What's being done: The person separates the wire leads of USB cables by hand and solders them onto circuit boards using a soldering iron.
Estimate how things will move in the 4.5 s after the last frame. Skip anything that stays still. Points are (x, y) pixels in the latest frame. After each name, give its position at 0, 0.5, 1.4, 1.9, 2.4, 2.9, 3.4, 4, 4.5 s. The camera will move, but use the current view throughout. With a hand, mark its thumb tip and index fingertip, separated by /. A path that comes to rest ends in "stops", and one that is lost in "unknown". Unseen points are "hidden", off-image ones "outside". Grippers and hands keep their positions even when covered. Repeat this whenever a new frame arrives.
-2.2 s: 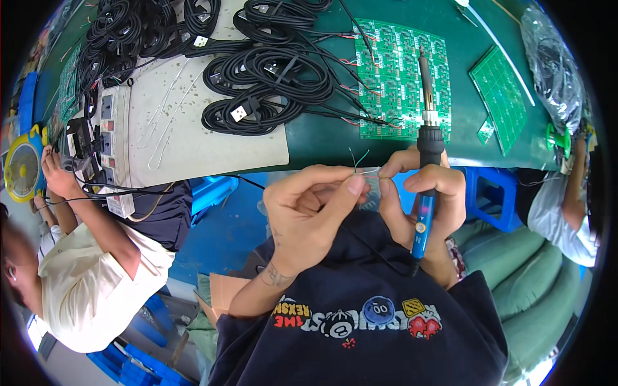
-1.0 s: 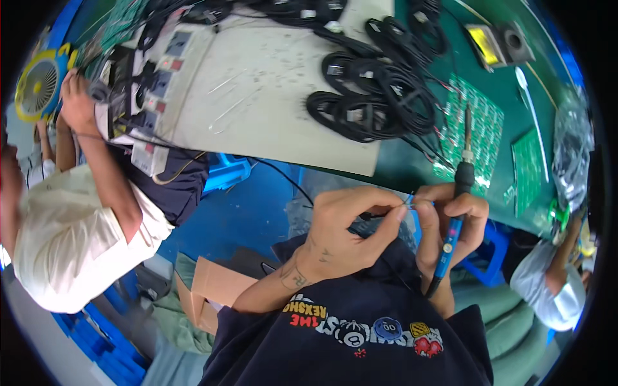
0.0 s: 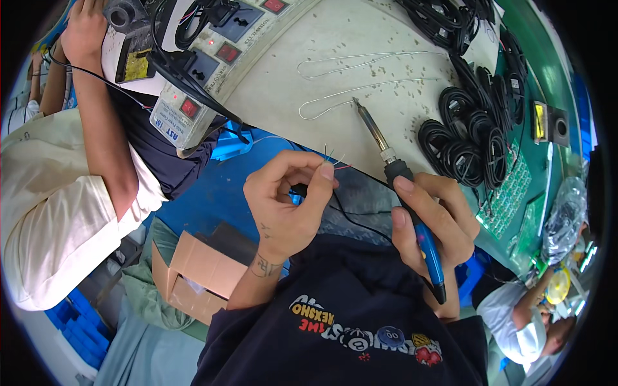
blue-handled soldering iron: (402, 180) (463, 194) (504, 255) (516, 258) (499, 254) (494, 246) (491, 245) (501, 246) (496, 247)
coiled black USB cable: (300, 190) (322, 211) (469, 252) (501, 220) (484, 187) (485, 186) (483, 185) (483, 185) (484, 190)
left hand: (329, 171)/(325, 166) (362, 197)/(361, 194) (469, 260)/(475, 257) (500, 226)/(503, 229) (484, 190)/(484, 195) (484, 190)/(484, 194) (481, 185)/(483, 190) (482, 188)/(482, 193) (488, 193)/(487, 197)
right hand: (391, 212)/(392, 181) (431, 222)/(443, 200) (477, 259)/(497, 266) (494, 262)/(506, 257) (492, 266)/(499, 252) (485, 257)/(494, 243) (481, 260)/(489, 243) (493, 258)/(503, 240) (490, 262)/(497, 244)

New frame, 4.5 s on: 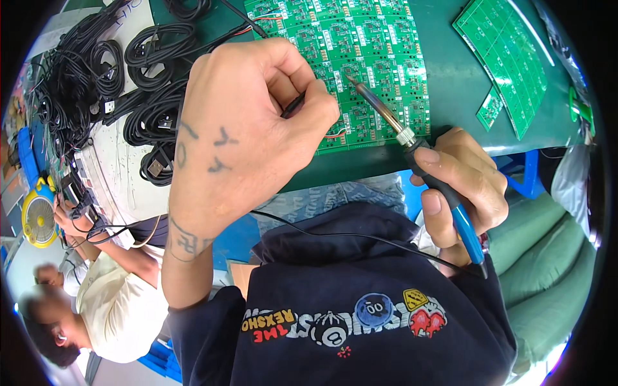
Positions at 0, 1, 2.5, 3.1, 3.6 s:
blue-handled soldering iron: (420, 159) (419, 160) (443, 148) stops
coiled black USB cable: (293, 106) (295, 104) (342, 82) (317, 119) (340, 100)
left hand: (313, 97)/(311, 107) (307, 101)/(307, 106) (294, 94)/(310, 88) (327, 110)/(334, 101) (330, 107)/(340, 99)
right hand: (420, 194)/(414, 154) (413, 198)/(404, 163) (443, 180)/(439, 139) (453, 187)/(445, 135) (446, 185)/(441, 134)

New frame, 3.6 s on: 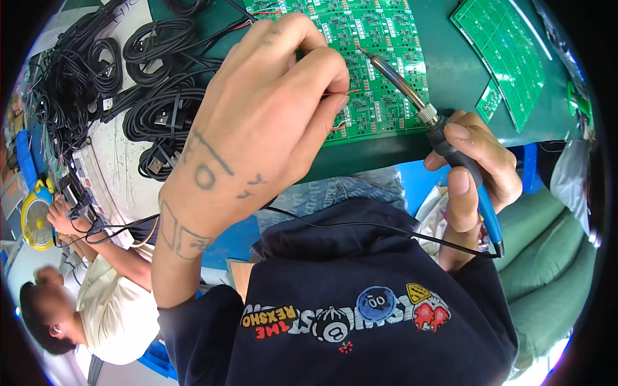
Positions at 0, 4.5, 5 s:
coiled black USB cable: (338, 94) (258, 197) (259, 197)
left hand: (328, 101)/(338, 92) (304, 92)/(317, 82) (324, 96)/(326, 91)

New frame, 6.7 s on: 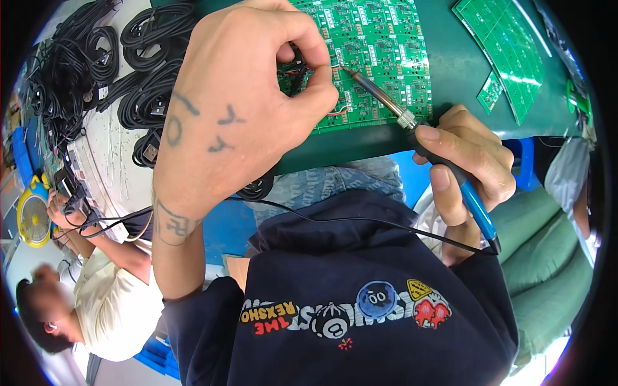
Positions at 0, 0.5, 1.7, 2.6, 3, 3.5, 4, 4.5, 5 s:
blue-handled soldering iron: (424, 139) (421, 139) (465, 134) (467, 123) (473, 120) stops
coiled black USB cable: (256, 185) (256, 186) (254, 161) stops
left hand: (307, 71)/(308, 65) (307, 72)/(308, 66) (275, 358)/(269, 340) (120, 335)/(139, 324) (153, 373)/(176, 376) (106, 292)/(122, 299) (134, 302)/(143, 309) (154, 338)/(150, 349) outside
right hand: (428, 169)/(416, 134) (429, 177)/(415, 138) (478, 167)/(473, 117) (483, 151)/(476, 101) (492, 147)/(484, 94) (494, 148)/(484, 95) (492, 148)/(483, 98) (492, 149)/(484, 97) (492, 146)/(488, 95)

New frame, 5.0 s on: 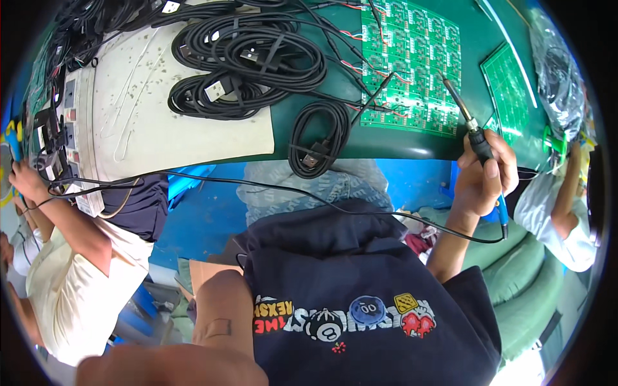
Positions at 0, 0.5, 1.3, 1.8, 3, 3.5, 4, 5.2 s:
right hand: (491, 165)/(490, 129) (486, 166)/(485, 129) (488, 160)/(485, 130) (491, 162)/(486, 128) (486, 167)/(483, 133) (492, 159)/(487, 128) (490, 159)/(484, 128) (476, 164)/(474, 132)

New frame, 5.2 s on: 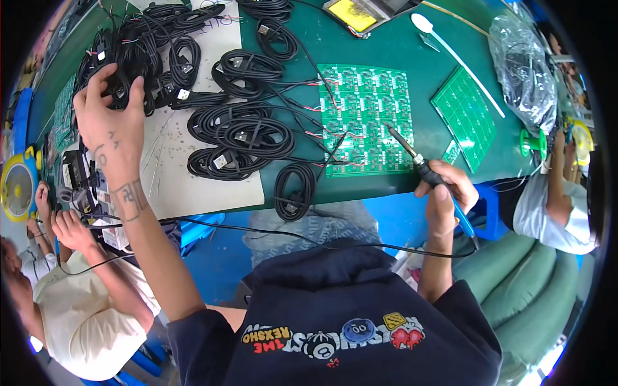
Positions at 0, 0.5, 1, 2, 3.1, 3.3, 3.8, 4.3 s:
blue-handled soldering iron: (430, 176) (433, 175) (403, 167) (386, 190) (401, 187) (400, 194) (413, 185) (388, 184)
coiled black USB cable: (118, 89) (138, 194) (269, 262) (325, 220) (334, 215) (333, 215) (335, 219) (308, 241)
left hand: (129, 86)/(118, 76) (126, 221)/(107, 187) (247, 281)/(250, 249) (330, 229)/(325, 224) (336, 225)/(328, 218) (334, 229)/(328, 222) (333, 226)/(334, 216) (339, 223)/(340, 218)
right hand: (435, 189)/(431, 162) (435, 192)/(435, 161) (383, 210)/(400, 181) (341, 222)/(354, 212) (350, 223)/(374, 211) (348, 228)/(371, 217) (358, 225)/(386, 214) (349, 222)/(377, 204)

